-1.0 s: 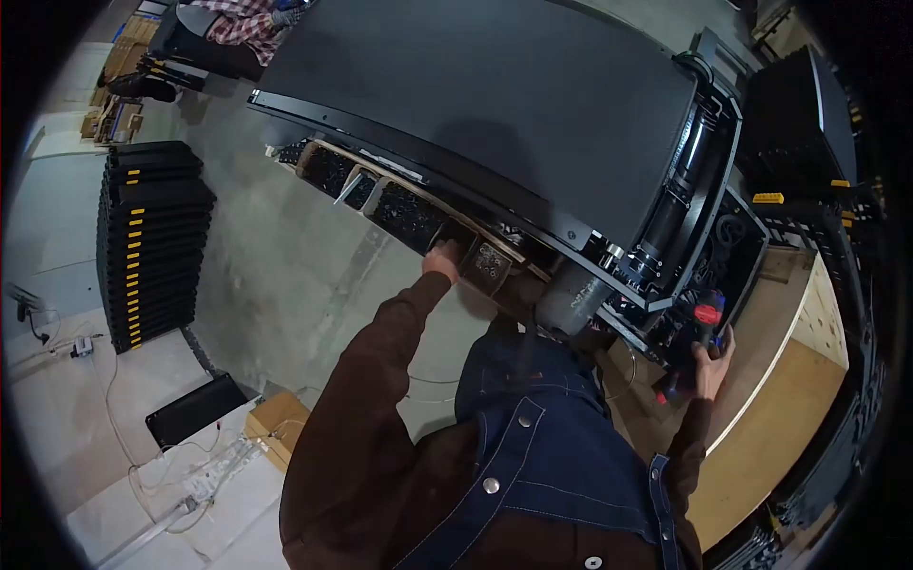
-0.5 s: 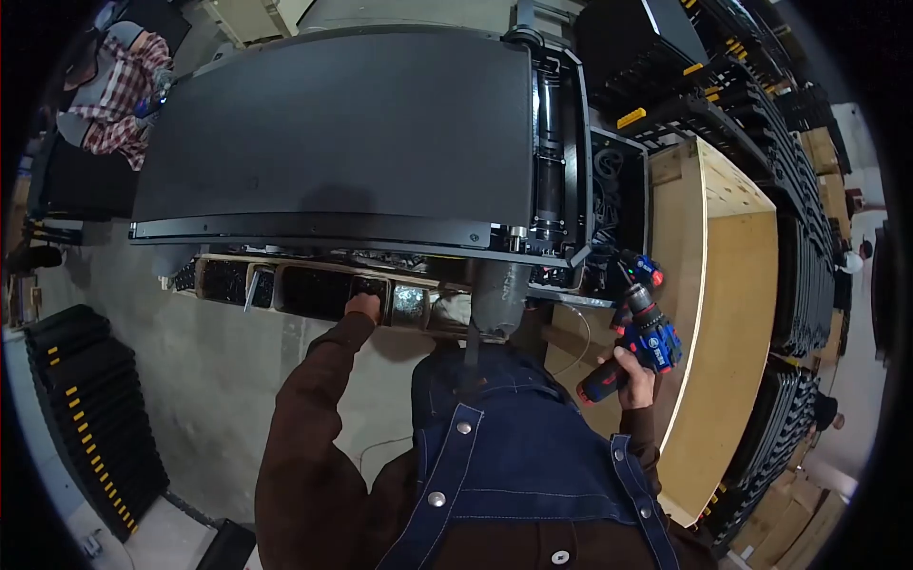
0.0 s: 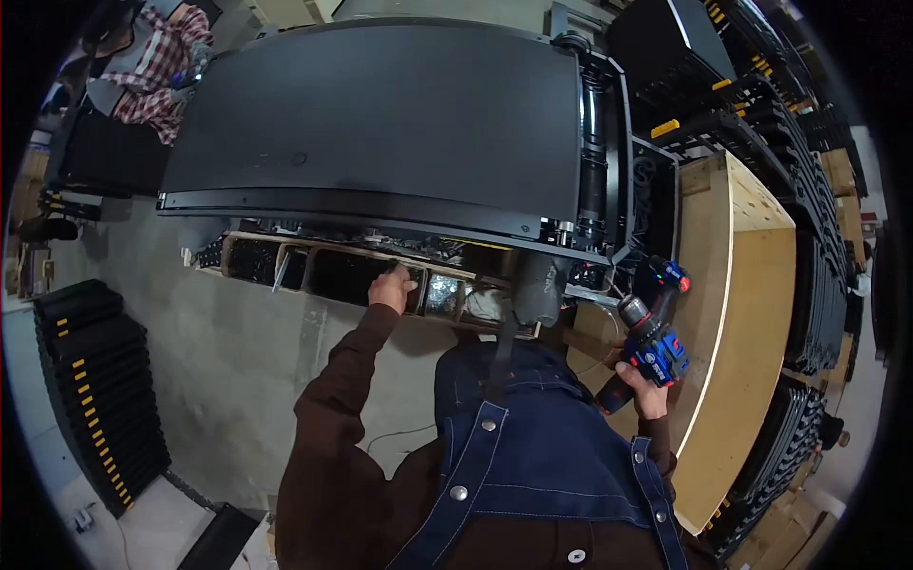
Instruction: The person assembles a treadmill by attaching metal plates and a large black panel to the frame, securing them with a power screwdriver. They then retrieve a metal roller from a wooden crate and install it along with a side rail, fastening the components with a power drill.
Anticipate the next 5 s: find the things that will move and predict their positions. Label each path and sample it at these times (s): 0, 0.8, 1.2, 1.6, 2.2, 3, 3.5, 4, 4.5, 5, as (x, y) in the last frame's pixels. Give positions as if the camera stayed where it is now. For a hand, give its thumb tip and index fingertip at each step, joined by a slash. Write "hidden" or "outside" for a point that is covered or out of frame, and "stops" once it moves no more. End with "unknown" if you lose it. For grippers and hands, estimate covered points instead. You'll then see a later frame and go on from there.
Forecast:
blue and red cordless drill: (649, 352) (657, 342) (688, 339) (689, 319) (706, 314) (725, 259) (707, 140) (692, 109) (663, 84) (724, 156)
small screw: hidden (599, 300) (642, 295) (660, 276) (677, 264) (702, 201) hidden hidden hidden hidden
left hand: (412, 283)/(408, 280) (580, 284)/(593, 293) (638, 271)/(637, 284) (638, 248)/(643, 261) (618, 261)/(606, 253) (643, 121)/(627, 94) (637, 124)/(624, 96) stops
right hand: (620, 366)/(629, 333) (638, 369)/(639, 336) (685, 348)/(690, 315) (676, 337)/(676, 322) (693, 323)/(688, 309) (710, 269)/(710, 252) (699, 161)/(693, 139) (692, 130)/(680, 107) (688, 111)/(674, 98) (714, 171)/(709, 170)

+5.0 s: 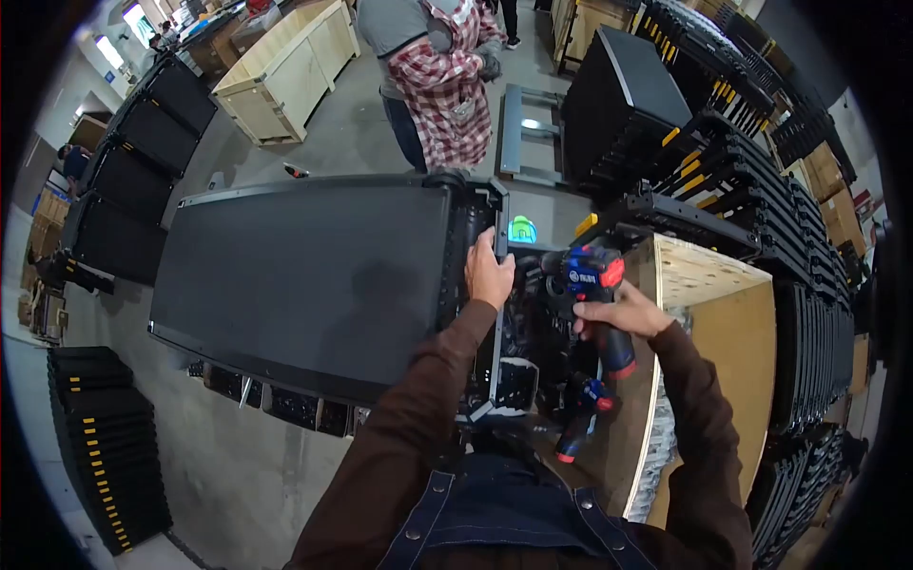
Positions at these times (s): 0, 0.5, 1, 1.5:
blue and red cordless drill: (595, 282) (538, 370) (525, 406) hidden
left hand: (509, 255)/(490, 227) (363, 340)/(345, 308) (351, 350)/(336, 318) (315, 332)/(313, 295)
right hand: (575, 309)/(576, 304) (527, 395)/(555, 368) (517, 422)/(541, 408) (378, 397)/(363, 387)

